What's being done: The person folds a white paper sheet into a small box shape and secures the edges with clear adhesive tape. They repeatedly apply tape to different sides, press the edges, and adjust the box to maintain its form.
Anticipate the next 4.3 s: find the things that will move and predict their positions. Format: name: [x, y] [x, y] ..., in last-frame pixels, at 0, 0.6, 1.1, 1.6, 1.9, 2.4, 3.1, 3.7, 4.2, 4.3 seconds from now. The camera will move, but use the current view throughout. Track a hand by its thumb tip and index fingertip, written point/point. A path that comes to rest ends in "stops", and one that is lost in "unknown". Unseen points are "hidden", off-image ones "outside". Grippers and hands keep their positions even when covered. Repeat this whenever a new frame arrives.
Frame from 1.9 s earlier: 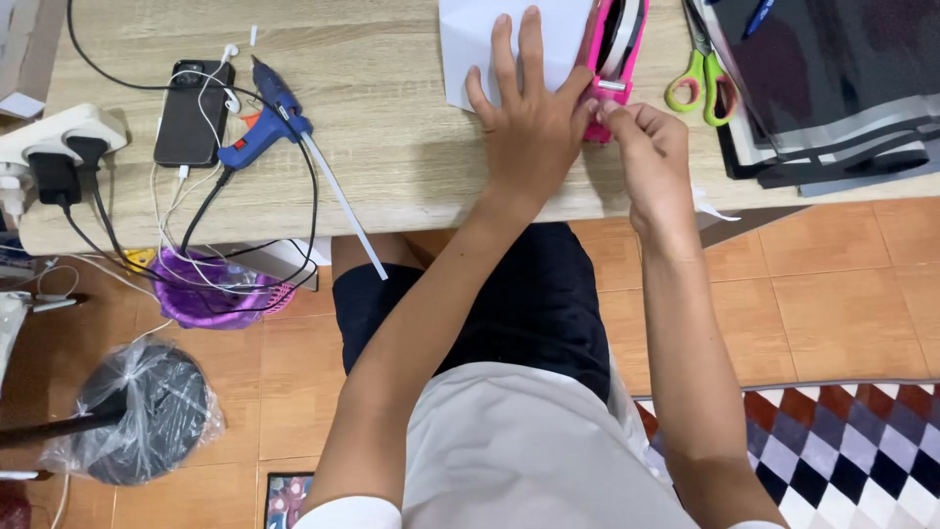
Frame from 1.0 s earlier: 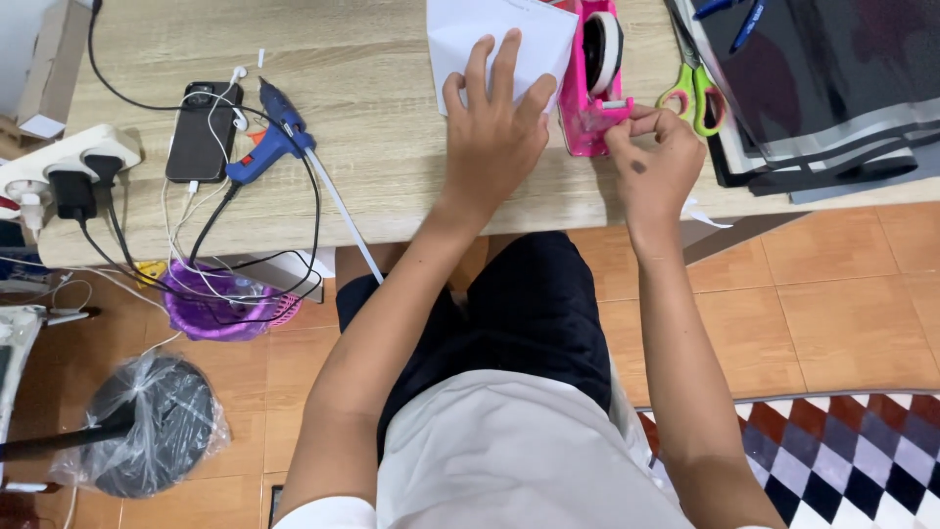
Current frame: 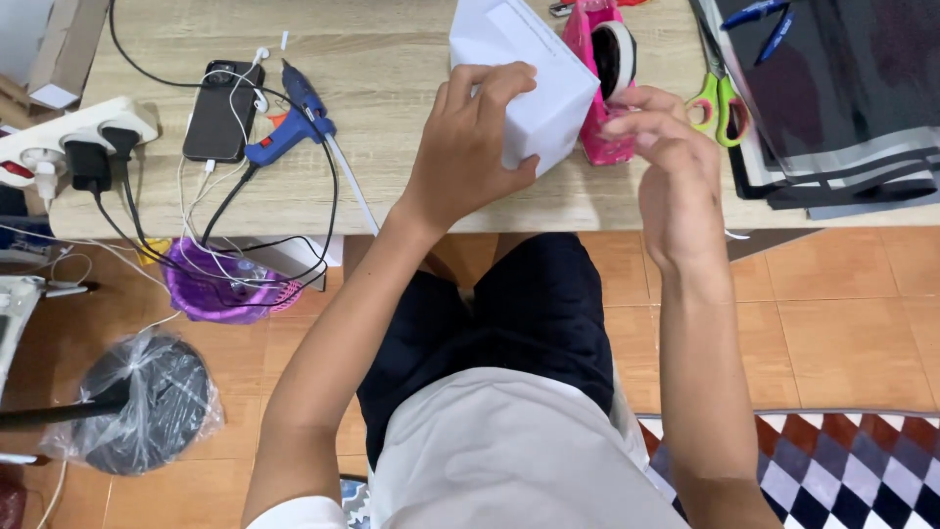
white paper box: [524, 81] [518, 97] stops
left hand: [530, 153]/[524, 85] [536, 180]/[520, 101] [538, 175]/[526, 107] [538, 175]/[522, 118] [538, 176]/[526, 128] [541, 172]/[532, 142] [541, 170]/[540, 134] [539, 172]/[531, 140] stops
right hand: [637, 139]/[610, 131] [563, 152]/[523, 143] [569, 146]/[528, 134] [579, 131]/[536, 125] [574, 126]/[535, 124] [560, 104]/[529, 118] [534, 96]/[526, 114] [531, 93]/[528, 99] [530, 91]/[527, 84] [529, 88]/[527, 80]

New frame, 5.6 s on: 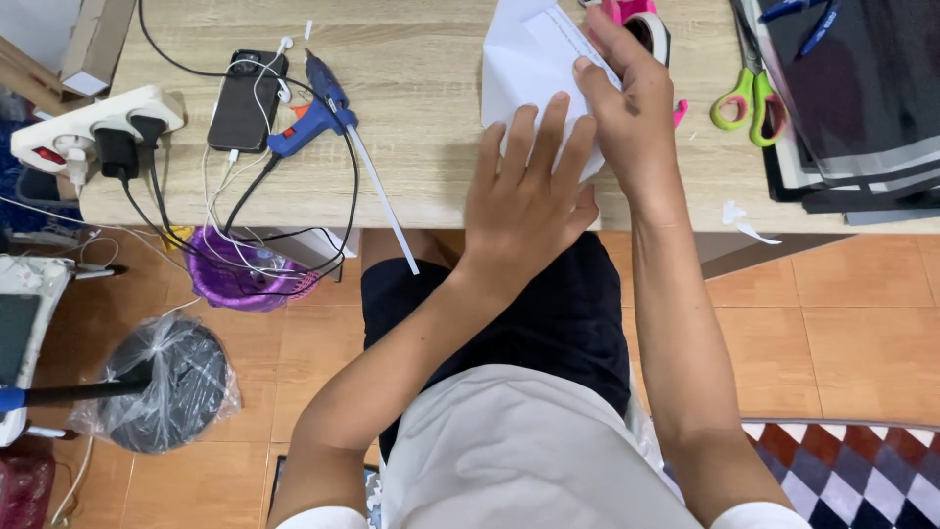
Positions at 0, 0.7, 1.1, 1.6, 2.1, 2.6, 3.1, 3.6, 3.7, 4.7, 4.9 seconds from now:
white paper box: [546, 85] [483, 106] [479, 126] [486, 128] [486, 126] [485, 125] [489, 132] [490, 133] [488, 134] [495, 135] [505, 131]
left hand: [576, 172]/[586, 121] [491, 162]/[469, 79] [480, 183]/[465, 100] [505, 159]/[492, 78] [497, 174]/[506, 67] [479, 153]/[507, 69] [503, 171]/[500, 57] [537, 172]/[507, 38] [536, 173]/[509, 39] [535, 178]/[519, 46] [492, 200]/[481, 63]
right hand: [582, 63]/[589, 9] [564, 150]/[550, 123] [592, 110]/[569, 68] [500, 114]/[500, 101] [496, 114]/[493, 76] [504, 38]/[513, 81] [520, 53]/[527, 71] [523, 62]/[524, 80] [524, 65]/[524, 78] [569, 78]/[573, 102] [592, 60]/[593, 82]

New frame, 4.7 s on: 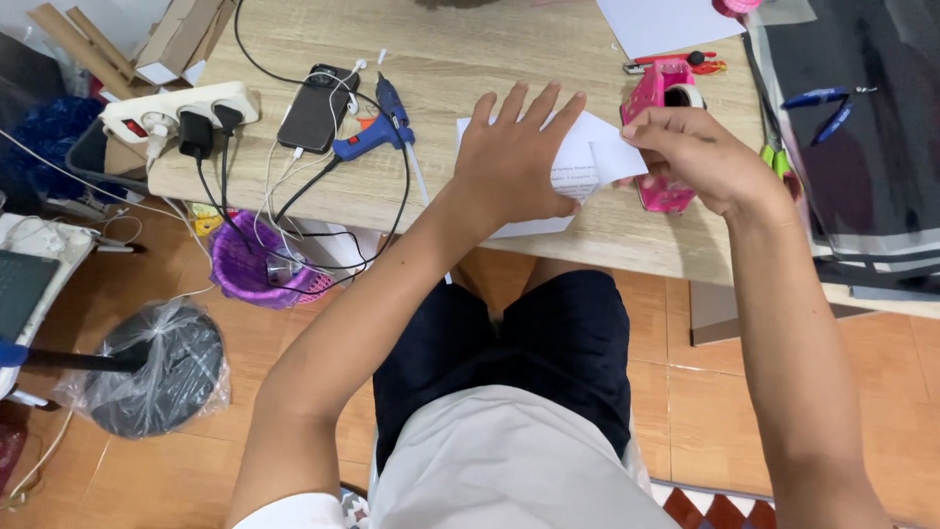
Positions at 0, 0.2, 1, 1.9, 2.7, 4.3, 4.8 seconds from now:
white paper box: [546, 169] [557, 167] [557, 164] [569, 184] [558, 189] [551, 149] [550, 139]
left hand: [575, 213]/[579, 98] [535, 225]/[546, 106] [551, 212]/[550, 126] [591, 189]/[563, 131] [509, 123]/[524, 143] [498, 103]/[512, 99] [502, 105]/[508, 94]
right hand: [621, 130]/[622, 150] [642, 118]/[640, 136] [606, 119]/[611, 115] [572, 117]/[571, 119] [482, 101]/[489, 95] unknown

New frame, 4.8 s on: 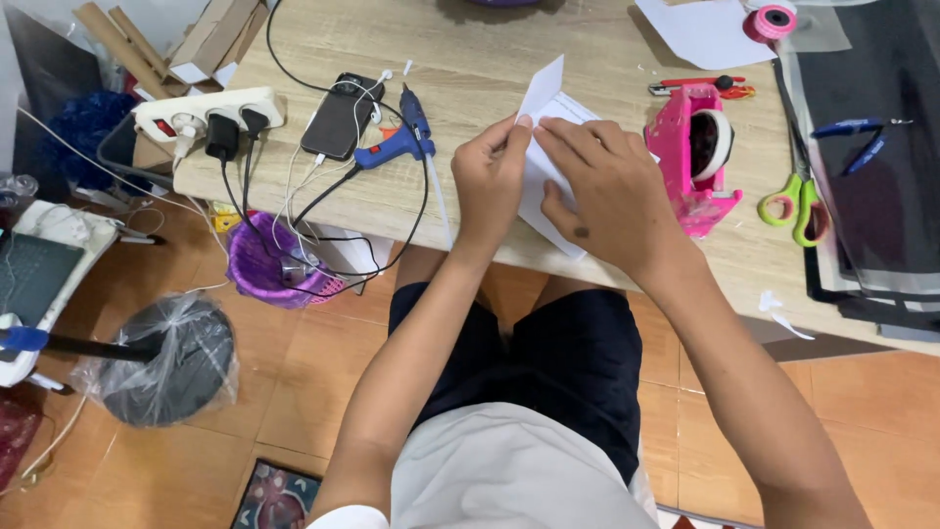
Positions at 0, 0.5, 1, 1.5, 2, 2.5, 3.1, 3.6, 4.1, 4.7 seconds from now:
white paper box: [570, 165] [570, 171] [575, 171] [575, 175] [575, 173] [577, 166] [587, 150] [615, 135] [659, 131] [660, 131]
pink tape dispenser: [692, 157] [692, 157] [692, 157] [692, 157] [692, 157] [692, 157] [692, 157] [692, 157] [715, 161] [716, 160]
left hand: [524, 129]/[530, 118] [523, 101]/[522, 123] [542, 116]/[541, 126] [549, 130]/[541, 140] [535, 159]/[524, 135] [562, 194]/[535, 180] [573, 198]/[575, 140] [643, 194]/[605, 135] [713, 209]/[659, 133] [692, 202]/[656, 131]
right hand: [548, 185]/[538, 139] [549, 180]/[534, 130] [557, 172]/[543, 137] [549, 174]/[549, 96] [546, 175]/[544, 127] [580, 182]/[560, 153] [615, 180]/[594, 142] [790, 180]/[753, 188] [744, 174]/[735, 196] [722, 230]/[713, 243]

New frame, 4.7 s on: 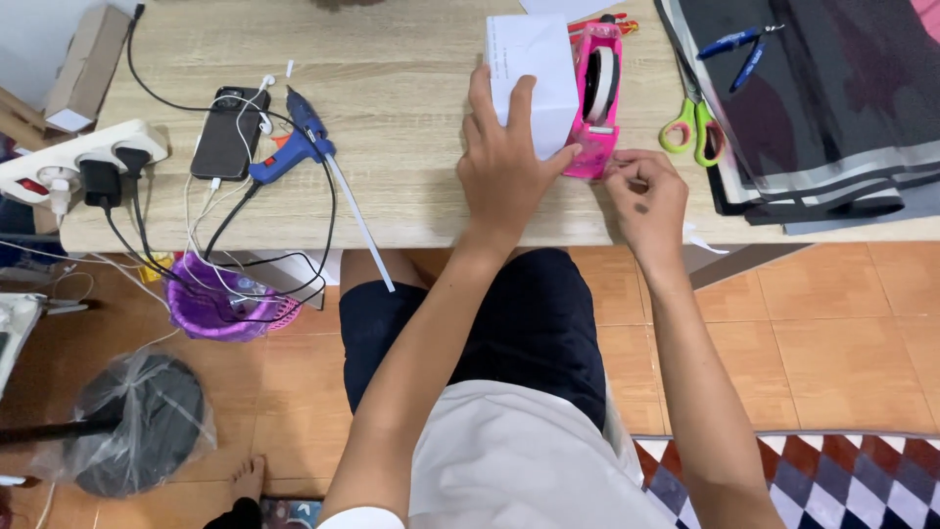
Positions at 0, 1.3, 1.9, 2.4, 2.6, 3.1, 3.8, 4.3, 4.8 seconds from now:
white paper box: [532, 82] [499, 119] [500, 122] [499, 122] [499, 122] [497, 128] stops
left hand: [582, 146]/[525, 83] [511, 187]/[473, 129] [509, 183]/[476, 132] [512, 182]/[480, 131] [513, 179]/[480, 135] [500, 151]/[476, 144] [527, 145]/[483, 147] [524, 146]/[483, 144] [524, 161]/[486, 146]
right hand: [616, 167]/[611, 182] [522, 161]/[527, 180] [501, 137]/[513, 161] [525, 160]/[537, 181] [521, 157]/[530, 181] [531, 165]/[525, 189] [543, 171]/[538, 186] [532, 161]/[550, 145] [523, 166]/[531, 161]

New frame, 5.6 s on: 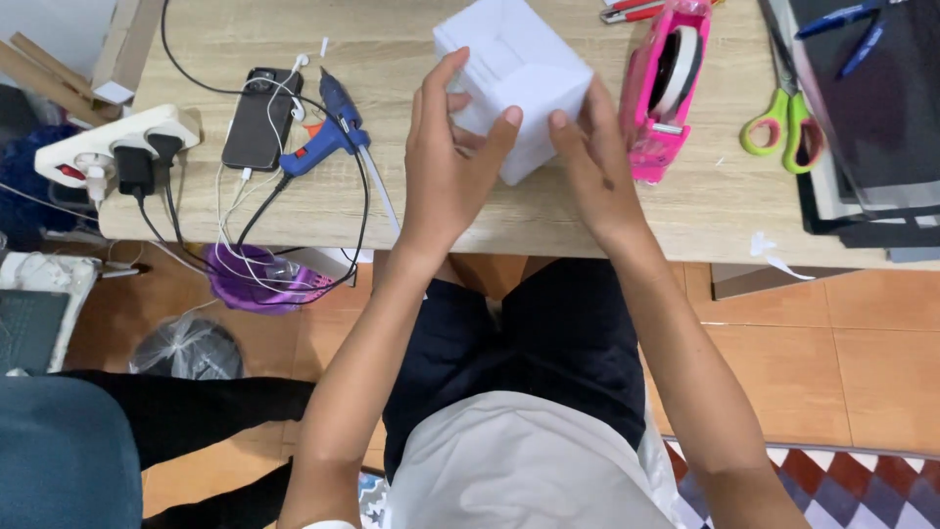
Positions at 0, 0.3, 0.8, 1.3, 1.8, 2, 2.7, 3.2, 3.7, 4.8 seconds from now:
white paper box: [511, 85] [524, 109] [524, 113] [524, 113] [524, 113] [524, 113] [520, 113] [521, 122] [521, 118] [525, 125]
pink tape dispenser: [665, 88] [665, 88] [700, 124] [706, 131] stops
left hand: [514, 113]/[470, 57] [492, 120]/[489, 104] [700, 141]/[687, 94] [716, 175]/[705, 137] [673, 207]/[650, 207] [640, 219]/[623, 222] [520, 117]/[529, 133] [530, 102]/[520, 108] [535, 107]/[505, 72] [524, 146]/[488, 103]
right hand: [554, 115]/[574, 57] [564, 154]/[629, 85] [690, 195]/[704, 183] [689, 203]/[701, 193] [674, 198]/[698, 191] [685, 197]/[718, 176] [545, 163]/[558, 110] [544, 159]/[554, 88] [545, 160]/[552, 96] [545, 152]/[537, 99]

